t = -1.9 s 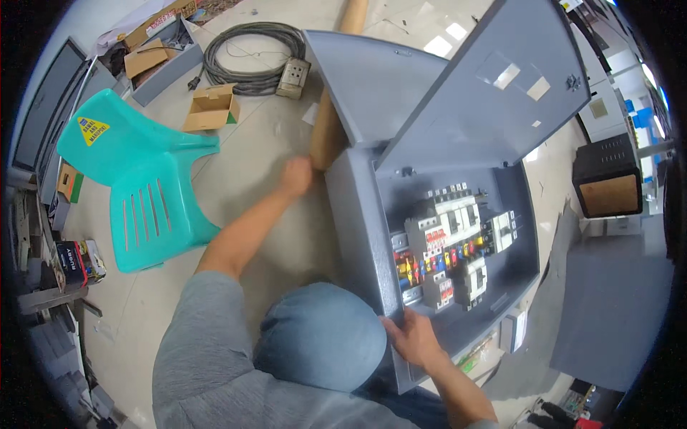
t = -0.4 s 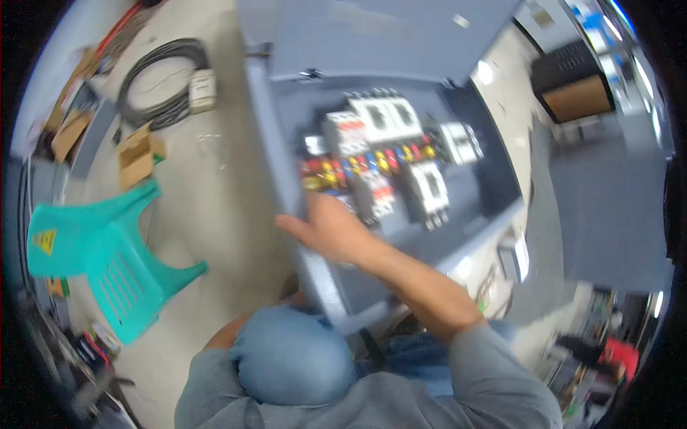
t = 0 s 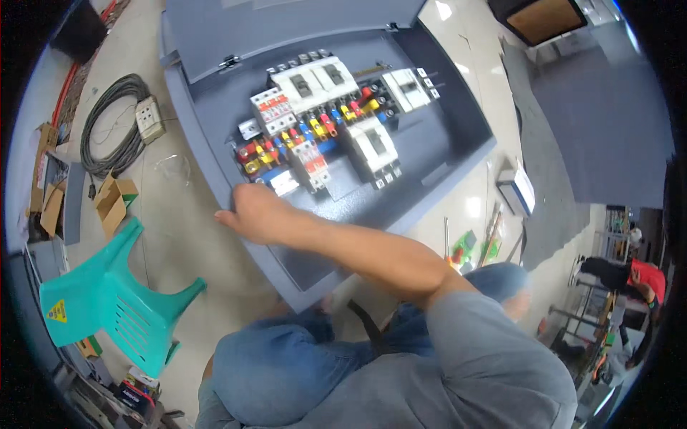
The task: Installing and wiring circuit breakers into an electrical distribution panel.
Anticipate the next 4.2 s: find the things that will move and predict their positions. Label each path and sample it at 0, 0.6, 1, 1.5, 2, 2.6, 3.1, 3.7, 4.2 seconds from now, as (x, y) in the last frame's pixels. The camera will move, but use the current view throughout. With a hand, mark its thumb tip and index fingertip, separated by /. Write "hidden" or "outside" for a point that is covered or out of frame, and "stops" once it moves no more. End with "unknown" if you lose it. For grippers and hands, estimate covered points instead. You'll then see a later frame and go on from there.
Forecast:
gray electrical distribution panel: (327, 150) (363, 130) stops
orange electric drill: hidden (528, 322) (473, 332) (525, 309) (566, 233) (422, 222) (383, 222) (371, 225) (372, 226)
left hand: (315, 290)/(314, 287) (350, 326)/(350, 316) (338, 267)/(330, 237) (402, 164)/(382, 150) (598, 179)/(580, 186) (466, 140)/(464, 156) (432, 150)/(428, 168) (407, 156)/(403, 174) (409, 156)/(405, 174)
right hand: (218, 220)/(244, 209) (527, 184)/(530, 169) (478, 318)/(488, 328) (524, 307)/(527, 303) (622, 214)/(588, 206) (513, 212)/(499, 174) (471, 206)/(460, 162) (457, 205)/(443, 156) (458, 205)/(444, 157)

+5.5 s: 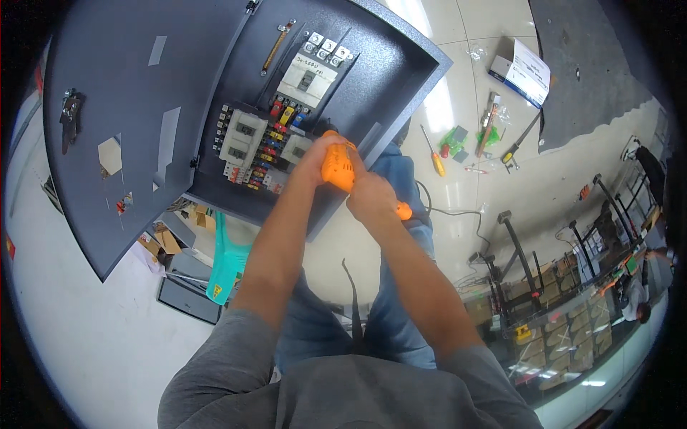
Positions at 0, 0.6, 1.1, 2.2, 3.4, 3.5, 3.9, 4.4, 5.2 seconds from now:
orange electric drill: (338, 164) (334, 162) (341, 167) (399, 217) (434, 182) (431, 184) (437, 193) (439, 202) (444, 198)
drill chuck key: (509, 168) (509, 168) (509, 168) (509, 168) (508, 166) (506, 163) (493, 175) (466, 200) (467, 187)
left hand: (342, 138)/(348, 141) (338, 134)/(345, 138) (342, 142)/(348, 144) (407, 190)/(413, 178) (446, 166)/(442, 163) (446, 167)/(442, 163) (456, 183)/(451, 176) (459, 194)/(456, 189) (457, 197)/(455, 186)
right hand: (355, 195)/(356, 153) (352, 191)/(352, 151) (357, 198)/(356, 155) (406, 258)/(415, 233) (503, 168)/(510, 161) (502, 165)/(508, 160) (494, 178)/(495, 173) (468, 202)/(468, 199) (471, 180)/(468, 182)

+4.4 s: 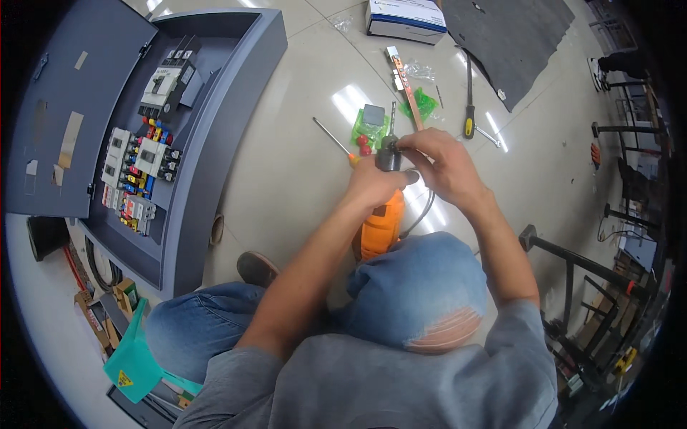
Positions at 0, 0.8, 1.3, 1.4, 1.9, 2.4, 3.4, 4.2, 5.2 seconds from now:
orange electric drill: (382, 212) (397, 213) (379, 210) (379, 196) (384, 187) (384, 190) (385, 185) (334, 144) (184, 154)
left hand: (407, 178)/(399, 175) (415, 195)/(406, 183) (396, 202)/(395, 181) (390, 203)/(391, 184) (397, 203)/(394, 197) (397, 203)/(392, 197) (399, 202)/(397, 194) (315, 104)/(314, 112) (191, 134)/(198, 152)
right hand: (411, 156)/(404, 145) (405, 135)/(410, 149) (396, 147)/(393, 158) (391, 146)/(387, 158) (406, 144)/(396, 160) (402, 145)/(394, 159) (399, 149)/(397, 157) (375, 191)/(365, 115) (195, 164)/(186, 121)

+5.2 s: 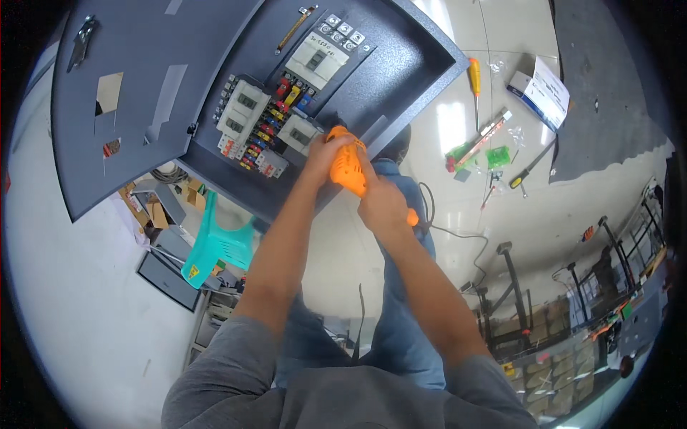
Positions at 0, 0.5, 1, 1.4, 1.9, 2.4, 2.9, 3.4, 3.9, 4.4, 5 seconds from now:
orange electric drill: (347, 161) (337, 160) (336, 159) (335, 158) (336, 158) (339, 153) (333, 149) stops
left hand: (349, 135)/(341, 135) (341, 133)/(329, 130) (341, 132)/(329, 128) (338, 131)/(329, 128) (338, 131)/(328, 128) (343, 130)/(346, 135) (342, 127)/(348, 131) stops
right hand: (370, 196)/(364, 151) (355, 198)/(353, 150) (352, 196)/(352, 149) (353, 194)/(350, 147) (354, 194)/(351, 148) (351, 190)/(357, 145) unknown

